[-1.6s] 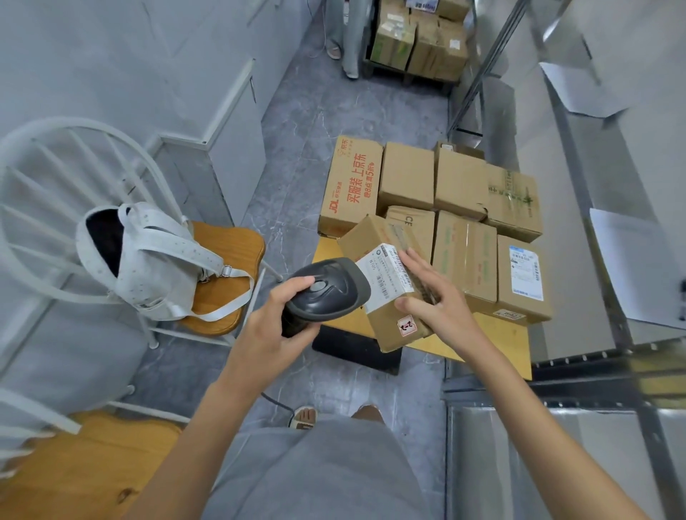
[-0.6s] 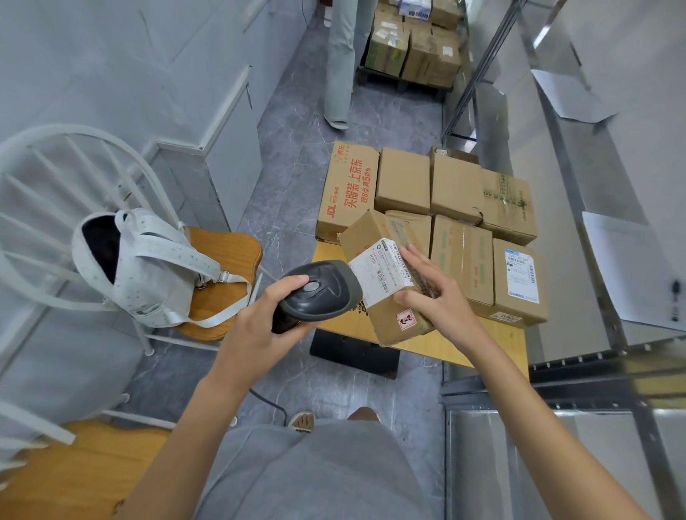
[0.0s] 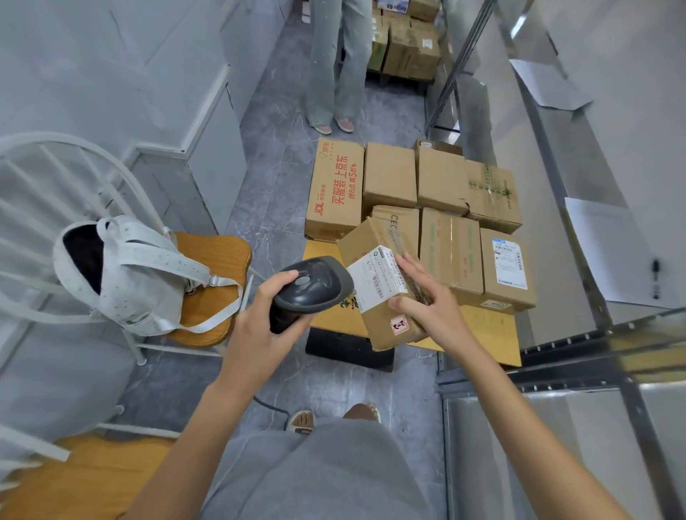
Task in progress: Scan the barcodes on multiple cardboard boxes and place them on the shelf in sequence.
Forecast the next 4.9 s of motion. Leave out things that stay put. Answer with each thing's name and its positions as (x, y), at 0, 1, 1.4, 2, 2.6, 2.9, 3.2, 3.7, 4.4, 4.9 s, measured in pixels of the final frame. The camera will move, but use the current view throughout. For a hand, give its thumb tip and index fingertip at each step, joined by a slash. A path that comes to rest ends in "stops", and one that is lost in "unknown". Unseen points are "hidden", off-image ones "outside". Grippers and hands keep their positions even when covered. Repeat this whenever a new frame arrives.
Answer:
black handheld barcode scanner: (309, 289) outside outside hidden hidden hidden hidden hidden hidden hidden
narrow cardboard box with pink sticker: (381, 283) outside hidden hidden hidden hidden hidden hidden hidden hidden
left hand: (311, 320)/(295, 273) outside outside unknown
right hand: (388, 301)/(393, 251) outside unknown

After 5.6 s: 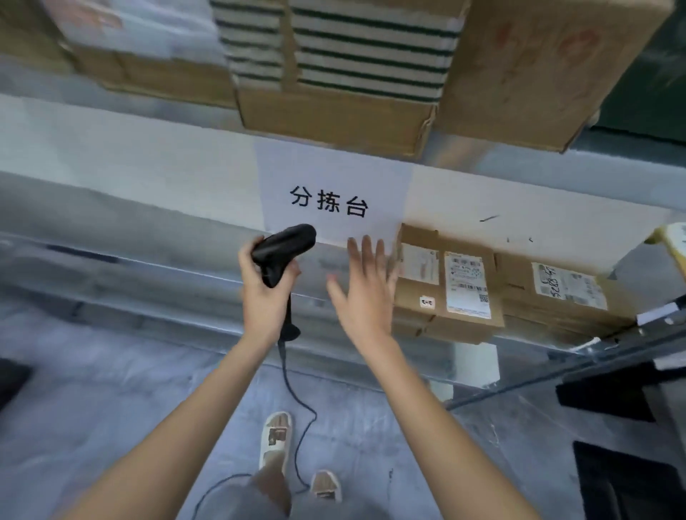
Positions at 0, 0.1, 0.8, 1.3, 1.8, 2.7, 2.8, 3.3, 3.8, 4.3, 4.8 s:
black handheld barcode scanner: (279, 257) (234, 254) outside outside outside outside outside outside outside outside outside
left hand: (299, 261)/(269, 233) (258, 257)/(222, 229) outside outside outside outside outside outside outside outside outside
right hand: (330, 273)/(354, 237) (299, 265)/(323, 226) outside outside outside outside outside outside outside outside outside

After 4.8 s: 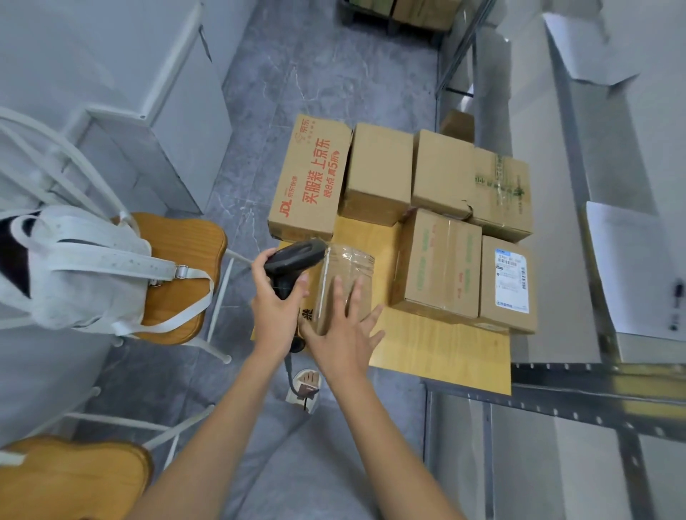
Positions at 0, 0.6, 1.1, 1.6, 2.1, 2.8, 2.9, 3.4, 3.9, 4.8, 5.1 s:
black handheld barcode scanner: (290, 266) (288, 267) (313, 260) (363, 242) (403, 238) (400, 242) (401, 242) (421, 253) (619, 375) outside outside
CECIBEAR cardboard box with white and yellow label: (343, 287) (354, 278) (398, 284) (456, 245) (509, 214) (522, 213) (524, 214) (540, 244) outside hidden hidden
left hand: (304, 275)/(279, 249) (304, 274)/(278, 246) (326, 271)/(305, 237) (371, 260)/(361, 212) (407, 261)/(400, 209) (408, 264)/(398, 210) (408, 263)/(398, 210) (426, 272)/(424, 224) (606, 391)/(651, 357) outside outside
right hand: (303, 316)/(339, 276) (319, 309)/(355, 262) (374, 317)/(425, 275) (421, 282)/(499, 248) (452, 251)/(540, 218) (459, 250)/(544, 217) (461, 251)/(547, 217) (476, 273)/(567, 245) (628, 458)/outside unknown

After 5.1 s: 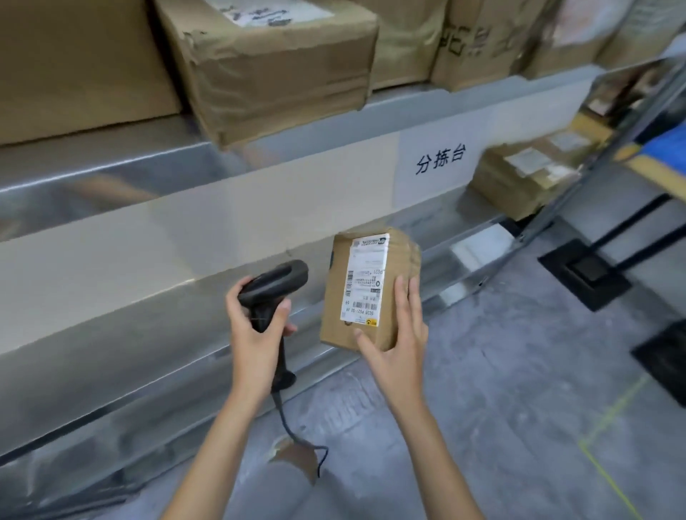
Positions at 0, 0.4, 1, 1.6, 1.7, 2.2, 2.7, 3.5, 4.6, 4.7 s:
black handheld barcode scanner: (268, 294) (377, 227) (429, 198) (457, 202) (462, 200) (468, 195) (394, 257) outside hidden hidden
CECIBEAR cardboard box with white and yellow label: (371, 287) (462, 234) (503, 180) (513, 174) (521, 170) (524, 169) (537, 182) hidden hidden hidden
left hand: (284, 299)/(256, 276) (386, 236)/(370, 211) (440, 201)/(421, 186) (465, 204)/(447, 197) (470, 200)/(452, 195) (478, 197)/(459, 190) (399, 256)/(384, 247) outside unknown
right hand: (354, 334)/(395, 275) (436, 279)/(487, 234) (481, 223)/(513, 184) (500, 202)/(497, 185) (497, 204)/(494, 187) (495, 208)/(492, 192) (416, 243)/(406, 208) outside outside outside

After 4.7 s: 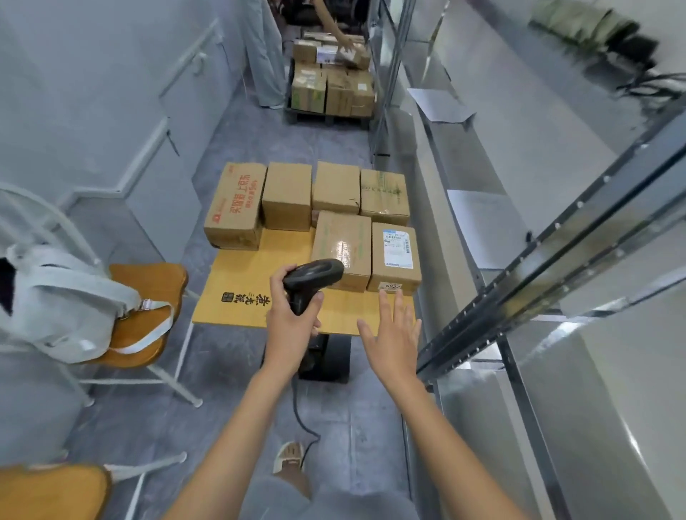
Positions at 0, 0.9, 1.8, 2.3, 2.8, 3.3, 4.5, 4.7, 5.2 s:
black handheld barcode scanner: (308, 284) (372, 235) (380, 237) (361, 234) (349, 243) (298, 245) (279, 239) stops
cardboard box with blue and white label: (396, 257) (396, 253) (398, 254) (392, 252) (408, 255) (367, 258) (343, 253) stops
left hand: (320, 292)/(302, 265) (381, 242)/(366, 225) (387, 242)/(371, 229) (371, 240)/(353, 227) (357, 252)/(345, 228) (304, 263)/(293, 224) (281, 262)/(268, 220) (281, 262)/(270, 219) (274, 266)/(266, 224)
right hand: (362, 316)/(385, 287) (395, 262)/(416, 247) (399, 260)/(422, 241) (390, 258)/(407, 233) (406, 262)/(424, 233) (369, 259)/(379, 220) (340, 249)/(351, 211) stops

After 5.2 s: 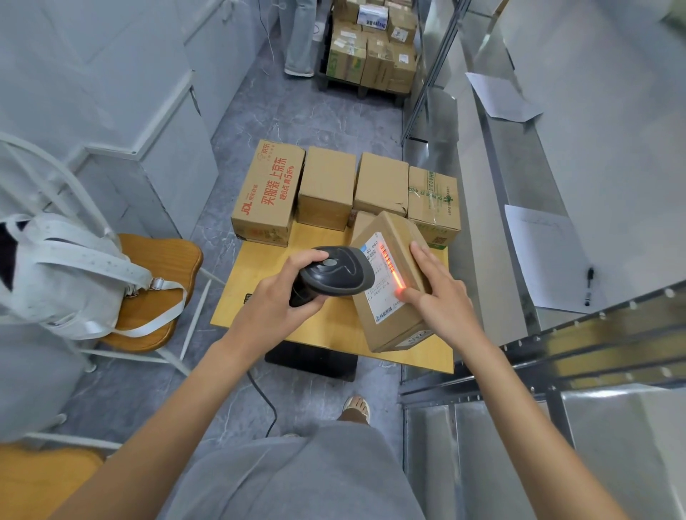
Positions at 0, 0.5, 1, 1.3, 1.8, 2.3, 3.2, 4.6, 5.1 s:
black handheld barcode scanner: (331, 274) (327, 280) (336, 275) (394, 268) (475, 310) (505, 446) hidden hidden hidden
cardboard box with blue and white label: (393, 281) (392, 286) (407, 292) (465, 283) (551, 363) outside hidden hidden hidden
left hand: (322, 300)/(322, 253) (319, 307)/(319, 259) (344, 296)/(328, 251) (401, 284)/(392, 247) (481, 329)/(473, 288) (502, 473)/(522, 426) unknown
right hand: (396, 286)/(416, 238) (399, 292)/(418, 242) (417, 303)/(443, 256) (468, 302)/(513, 263) (554, 392)/(619, 380) outside unknown

